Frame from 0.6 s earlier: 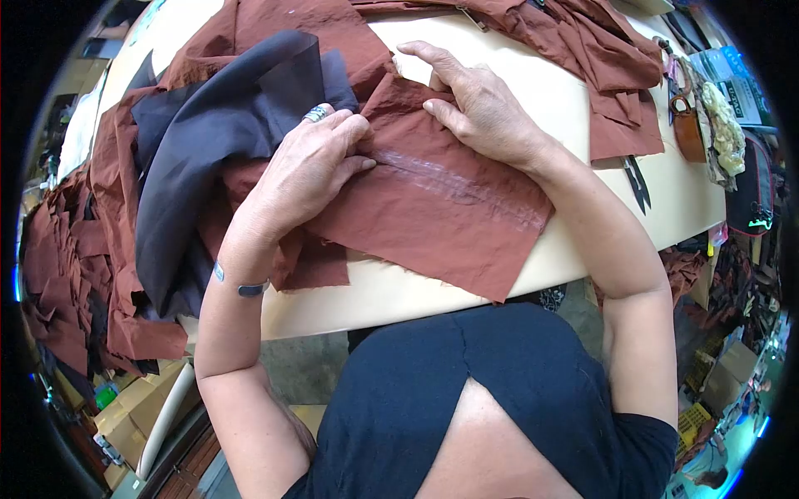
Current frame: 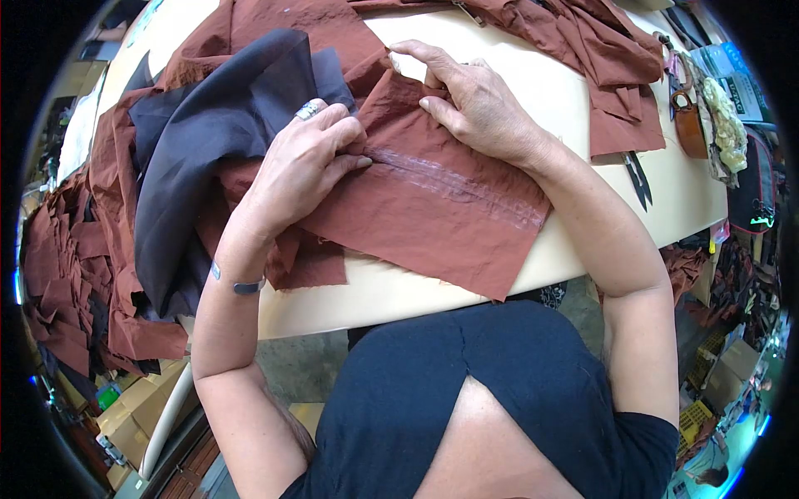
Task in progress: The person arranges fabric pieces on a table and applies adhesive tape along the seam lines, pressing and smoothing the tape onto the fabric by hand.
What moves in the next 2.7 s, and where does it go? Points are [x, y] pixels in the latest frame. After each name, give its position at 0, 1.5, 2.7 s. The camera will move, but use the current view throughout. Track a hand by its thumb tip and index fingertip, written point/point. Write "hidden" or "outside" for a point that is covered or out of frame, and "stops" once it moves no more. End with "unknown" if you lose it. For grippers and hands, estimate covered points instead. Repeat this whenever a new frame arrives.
left hand: [359, 160]/[348, 145] [356, 175]/[355, 166] [356, 160]/[354, 152]

